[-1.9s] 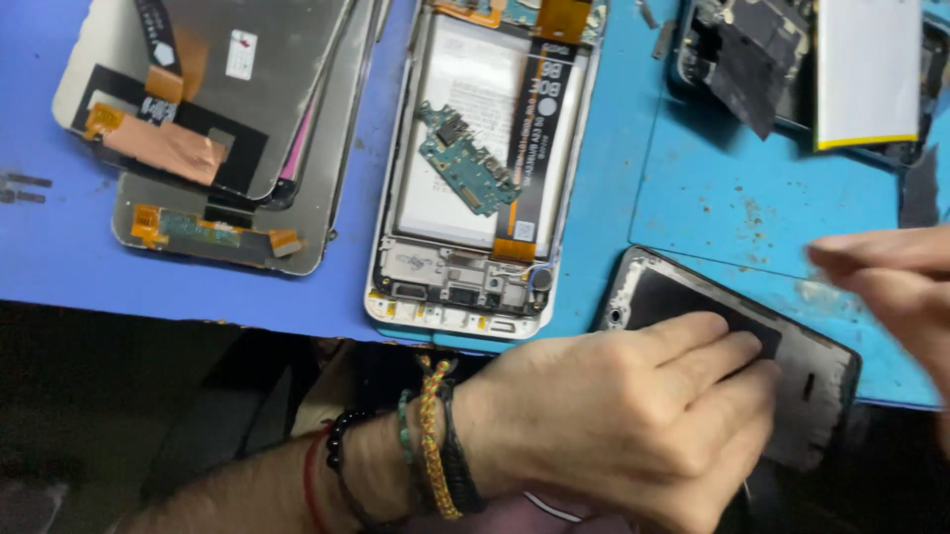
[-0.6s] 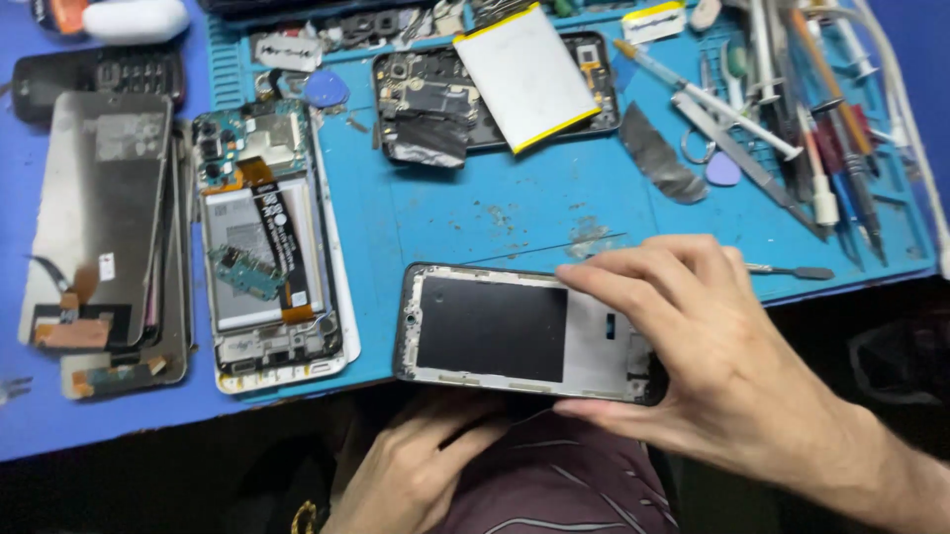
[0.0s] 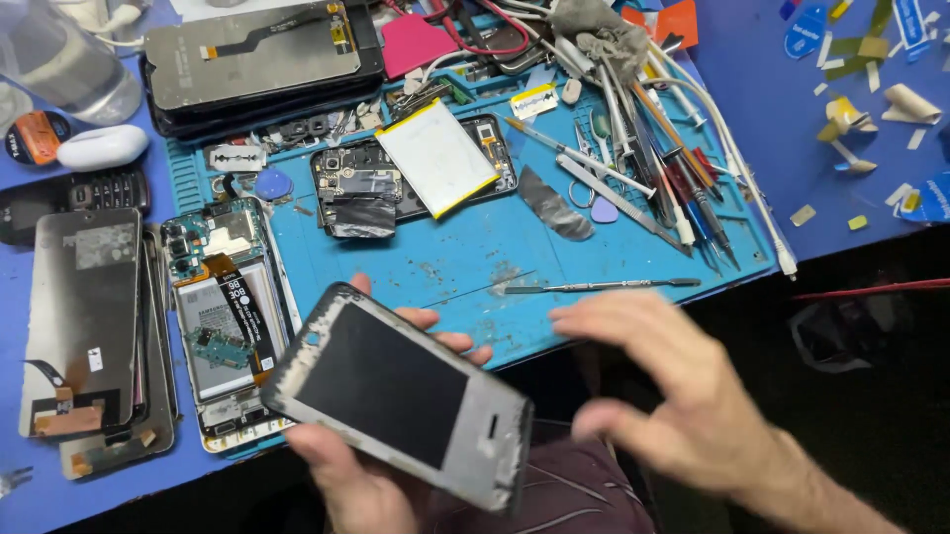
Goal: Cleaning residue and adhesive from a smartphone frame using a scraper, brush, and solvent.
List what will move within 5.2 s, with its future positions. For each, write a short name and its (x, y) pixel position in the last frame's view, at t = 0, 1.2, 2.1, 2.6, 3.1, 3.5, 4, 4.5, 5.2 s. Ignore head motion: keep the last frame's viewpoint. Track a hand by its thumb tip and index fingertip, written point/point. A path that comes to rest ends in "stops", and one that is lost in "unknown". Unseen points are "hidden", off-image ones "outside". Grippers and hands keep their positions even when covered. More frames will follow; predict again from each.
smartphone frame with black and silver plate: (398, 398) (550, 343) (544, 340) (539, 332) (581, 349) (599, 398) (610, 417) (601, 408) (612, 412)
short green and white toothbrush: (603, 136) hidden (678, 412) (676, 407) (601, 491) (617, 472) (758, 294) (733, 289) (596, 506)
left hand: (291, 441)/(352, 287) (470, 294)/(583, 258) (451, 332)/(547, 257) (446, 320)/(549, 256) (530, 281)/(611, 277) (589, 319)/(647, 291) (611, 328)/(665, 317) (600, 319)/(657, 313) (595, 323)/(660, 317)

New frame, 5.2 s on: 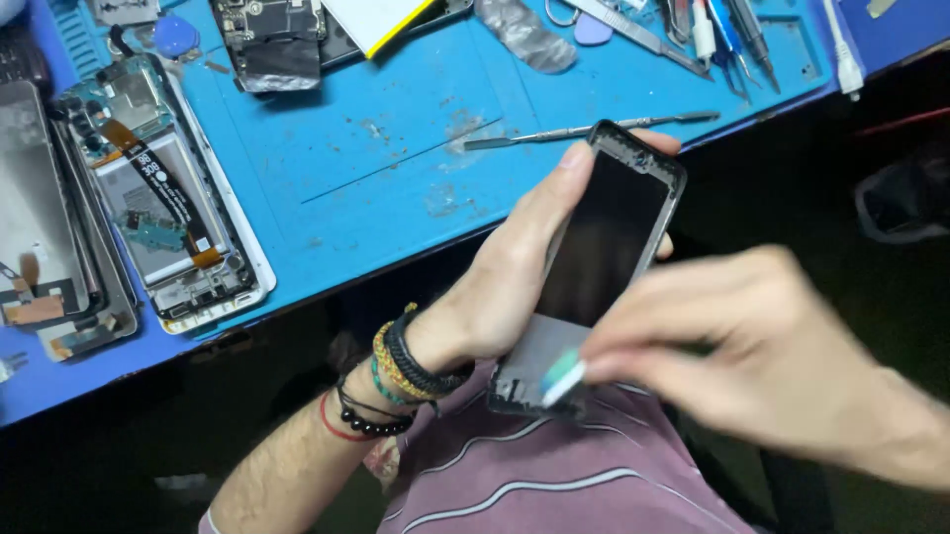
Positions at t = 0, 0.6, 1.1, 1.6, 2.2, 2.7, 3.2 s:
smartphone frame with black and silver plate: (591, 267) (534, 248) (540, 253) (516, 196) (458, 138) (432, 144) (517, 200)
short green and white toothbrush: (572, 372) (742, 157) (651, 179) (619, 176) (565, 276) (673, 140) (579, 322)
left hand: (566, 146)/(664, 143) (495, 115)/(614, 96) (520, 136)/(629, 128) (465, 96)/(554, 70) (345, 121)/(388, 36) (306, 168)/(381, 28) (403, 85)/(515, 24)
right hand: (652, 289)/(631, 285) (754, 193)/(733, 187) (665, 217)/(644, 207) (623, 208)/(600, 207) (592, 267)/(581, 254) (686, 181)/(681, 175) (632, 318)/(611, 288)

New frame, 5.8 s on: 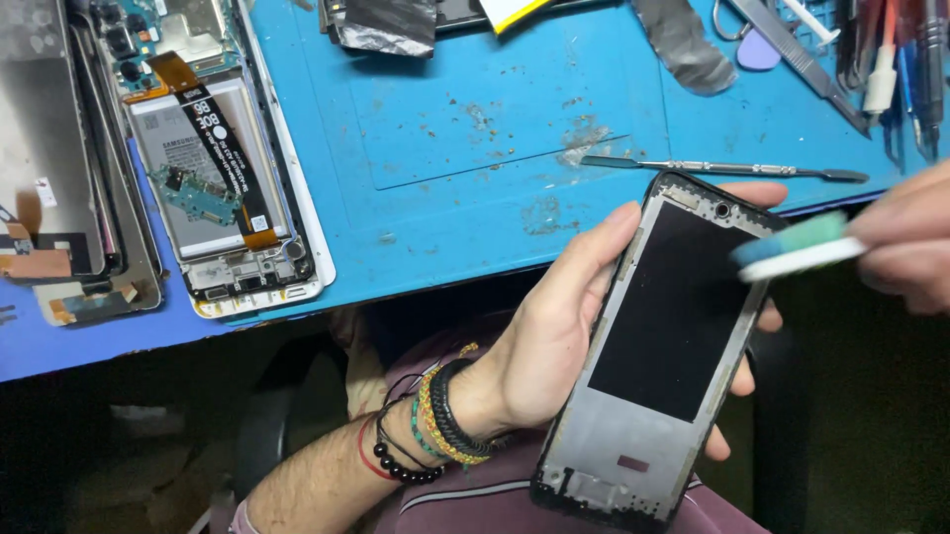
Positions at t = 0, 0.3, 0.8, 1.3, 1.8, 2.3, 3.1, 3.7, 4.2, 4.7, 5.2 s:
smartphone frame with black and silver plate: (659, 350) (641, 346) (659, 347) (661, 348) (634, 332) (661, 332) (558, 384) (559, 383) (560, 382) (556, 356) (556, 354)
short green and white toothbrush: (816, 246) (668, 248) (713, 193) (825, 151) (801, 143) (655, 221) (695, 224) (556, 251) (579, 259) (583, 233) (584, 232)
left hand: (629, 200)/(762, 191) (603, 218)/(719, 253) (584, 244)/(677, 137) (583, 272)/(667, 130) (555, 275)/(651, 143) (587, 269)/(668, 159) (476, 280)/(630, 283) unknown
right hand: (873, 242)/(847, 259) (721, 233)/(694, 219) (756, 190)/(752, 174) (834, 179)/(834, 158) (835, 168)/(840, 148) (725, 197)/(718, 182) (718, 239)/(695, 187) (586, 248)/(553, 238) (622, 284)/(579, 241) (606, 248)/(581, 217) (603, 241)/(581, 230)

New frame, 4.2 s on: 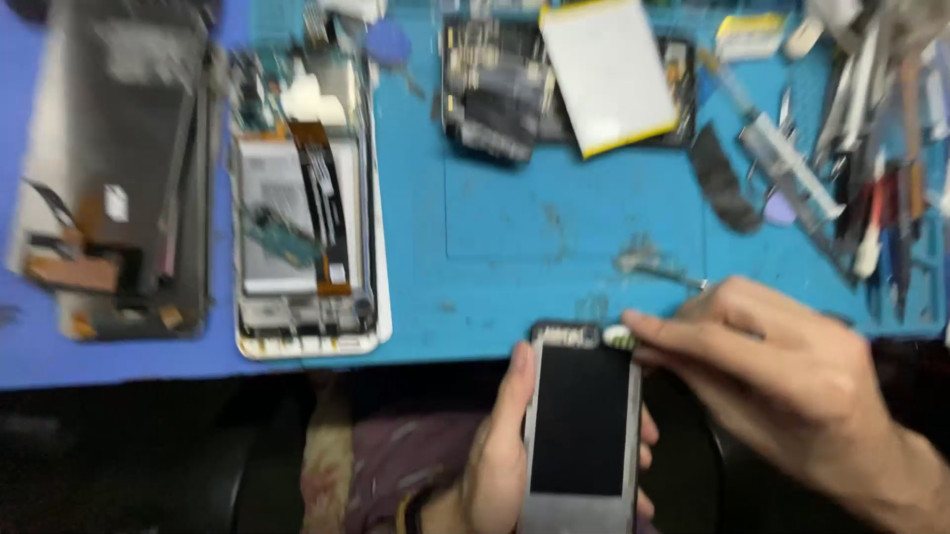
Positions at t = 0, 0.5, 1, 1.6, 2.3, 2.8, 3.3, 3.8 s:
smartphone frame with black and silver plate: (583, 445) (585, 420) (585, 419) (583, 421) (589, 432) (582, 429) (591, 431) (577, 420)
short green and white toothbrush: (625, 338) (627, 314) (630, 315) (621, 319) (564, 319) (561, 318) (645, 328) (597, 314)
left hand: (509, 343)/(644, 401) (523, 322)/(637, 369) (527, 325)/(637, 355) (521, 326)/(638, 366) (535, 336)/(628, 338) (522, 329)/(637, 362) (521, 328)/(645, 362) (511, 323)/(635, 358)
right hand: (658, 367)/(631, 324) (642, 331)/(629, 302) (643, 325)/(629, 313) (637, 334)/(626, 321) (599, 328)/(569, 308) (615, 328)/(583, 309) (648, 336)/(629, 322) (644, 330)/(634, 322)

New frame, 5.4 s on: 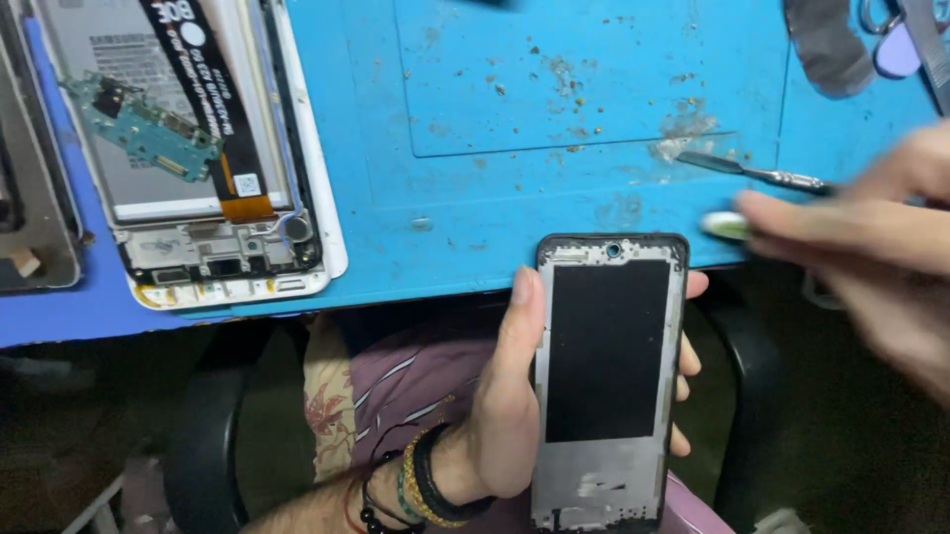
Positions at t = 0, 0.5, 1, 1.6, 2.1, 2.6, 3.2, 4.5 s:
smartphone frame with black and silver plate: (607, 386) (553, 421) (546, 374) (547, 356) (551, 441) (486, 456) (486, 449) outside
short green and white toothbrush: hidden (852, 149) (811, 125) outside outside stops
thin metal scraper: (787, 179) (787, 179) (813, 132) hidden hidden hidden hidden hidden
dirty gray cloth: hidden hidden hidden hidden hidden (851, 100) (934, 486) (895, 18)
left hand: (520, 260)/(697, 274) (470, 316)/(645, 329) (456, 314)/(635, 314) (465, 299)/(628, 308) (476, 337)/(640, 340) (396, 368)/(580, 363) (418, 380)/(476, 372) unknown

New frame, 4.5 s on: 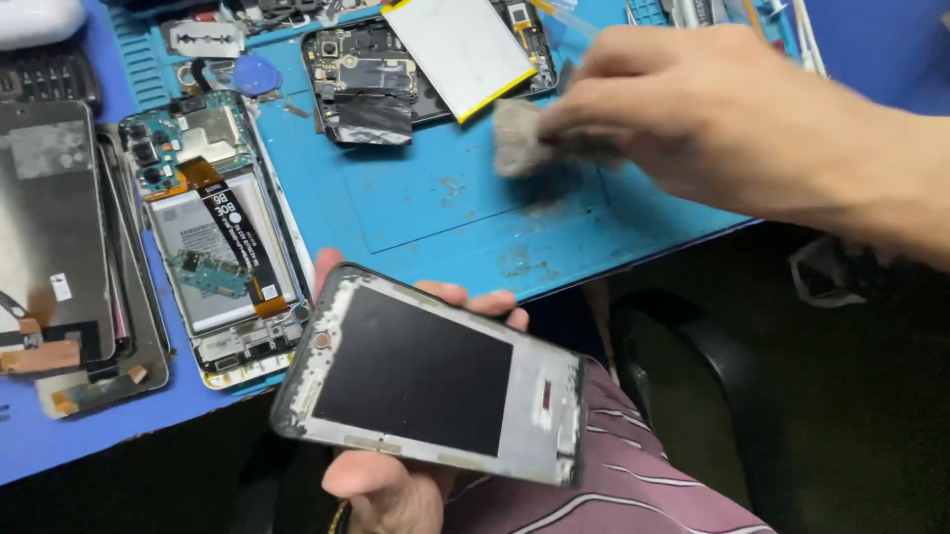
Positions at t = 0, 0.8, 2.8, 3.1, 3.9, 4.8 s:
smartphone frame with black and silver plate: (433, 377) (394, 244) stops
dirty gray cloth: (537, 139) (770, 341) outside outside outside outside
clear plastic spray bottle: outside outside outside (345, 288) outside outside
left hand: (327, 473)/(343, 253) (517, 355)/(326, 226) (120, 532)/(113, 527) outside/(1, 533) outside outside/(151, 510)
right hand: (628, 141)/(563, 138) (800, 329)/(782, 316) outside outside outside outside

